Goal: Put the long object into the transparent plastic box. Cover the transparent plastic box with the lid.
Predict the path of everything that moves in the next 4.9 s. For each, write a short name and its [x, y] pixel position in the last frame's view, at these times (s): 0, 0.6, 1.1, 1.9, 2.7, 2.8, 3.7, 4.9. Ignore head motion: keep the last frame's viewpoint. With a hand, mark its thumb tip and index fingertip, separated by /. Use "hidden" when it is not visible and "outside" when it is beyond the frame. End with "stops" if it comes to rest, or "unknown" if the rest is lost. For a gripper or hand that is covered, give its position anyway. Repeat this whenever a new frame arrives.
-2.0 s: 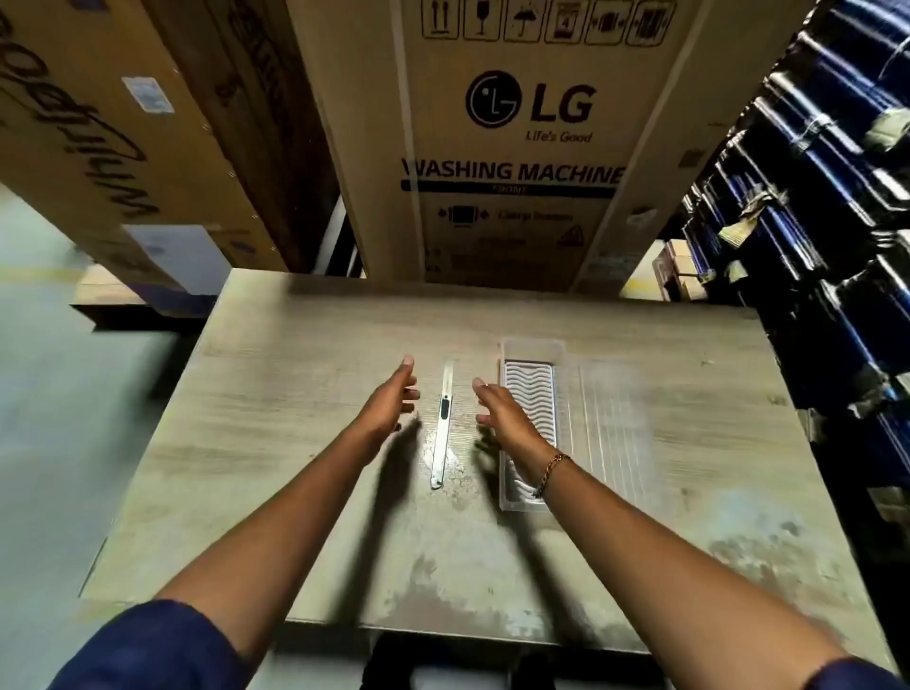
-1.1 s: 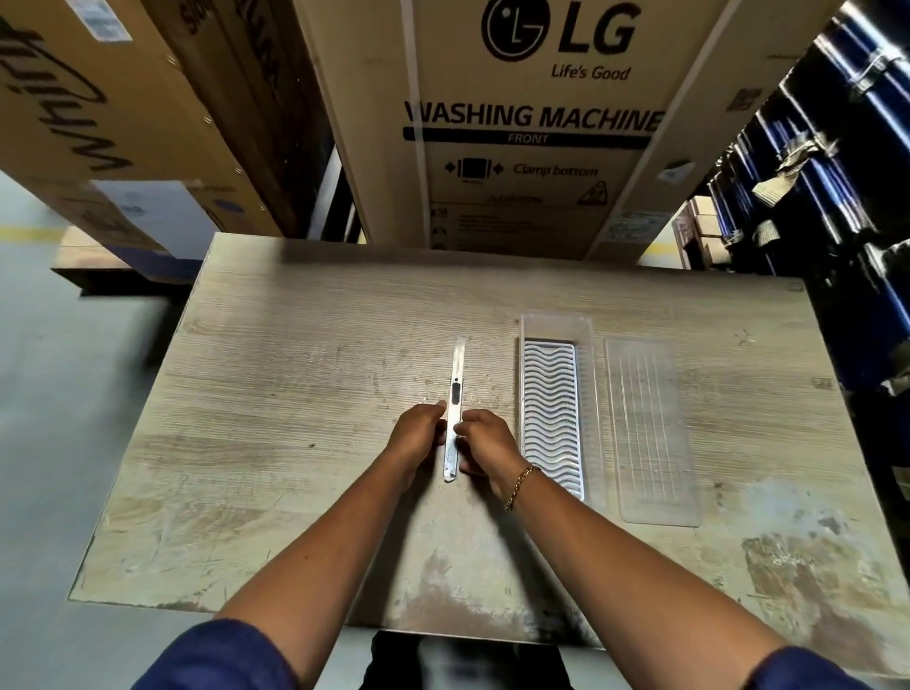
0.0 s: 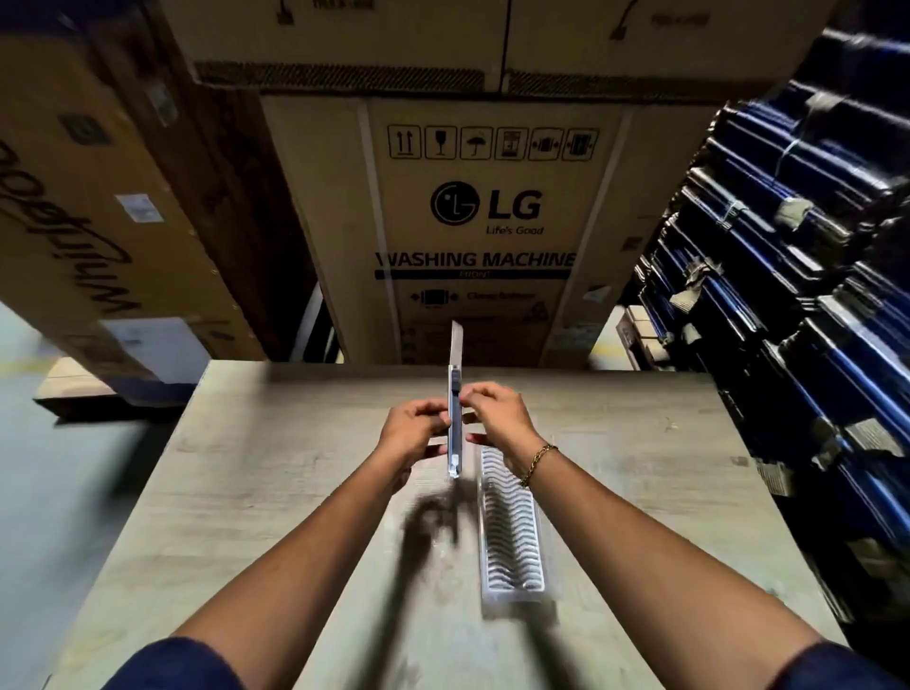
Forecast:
silver utility knife: [455, 400] [479, 360] [481, 365] [495, 361] [531, 410] [530, 432] [512, 505] [513, 505]
left hand: [447, 422]/[457, 410] [470, 380]/[481, 362] [471, 368]/[480, 351] [485, 361]/[494, 345] [518, 382]/[534, 398] [515, 401]/[536, 420] [512, 453]/[540, 485] [580, 443]/[576, 476]
right hand: [463, 397]/[456, 398] [482, 340]/[479, 345] [484, 373]/[481, 369] [531, 340]/[507, 331] [562, 386]/[540, 381] [557, 406]/[537, 404] [511, 479]/[502, 482] [634, 478]/[621, 484]

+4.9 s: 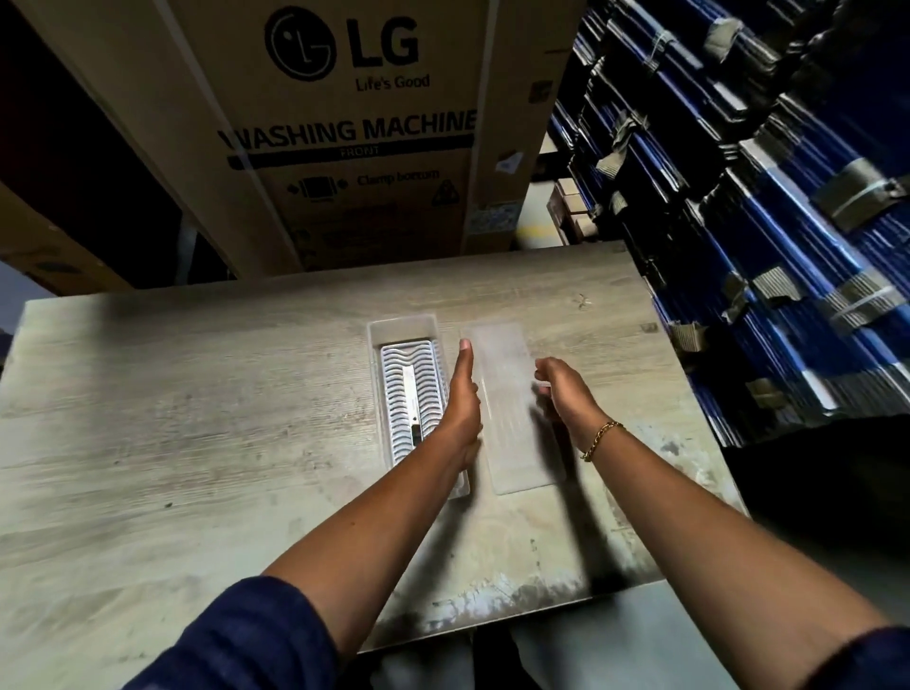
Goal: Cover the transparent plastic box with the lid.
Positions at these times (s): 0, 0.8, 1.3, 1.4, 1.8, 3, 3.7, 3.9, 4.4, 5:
translucent plastic lid: [512, 405] [518, 399] [476, 366] [457, 372] [412, 402] stops
left hand: [471, 338]/[479, 371] [485, 357]/[509, 381] [414, 328]/[431, 364] [392, 336]/[415, 372] [343, 368]/[368, 395] [405, 451]/[386, 407] [399, 421]/[377, 378] [399, 403]/[379, 362] [401, 403]/[379, 362] [399, 357]/[385, 319]
right hand: [539, 365]/[527, 372] [550, 373]/[546, 383] [522, 354]/[507, 361] [502, 358]/[487, 364] [456, 382]/[445, 389] [426, 445]/[432, 398] [425, 416]/[436, 368] [417, 397]/[429, 352] [417, 399]/[430, 353] [412, 352]/[420, 311]

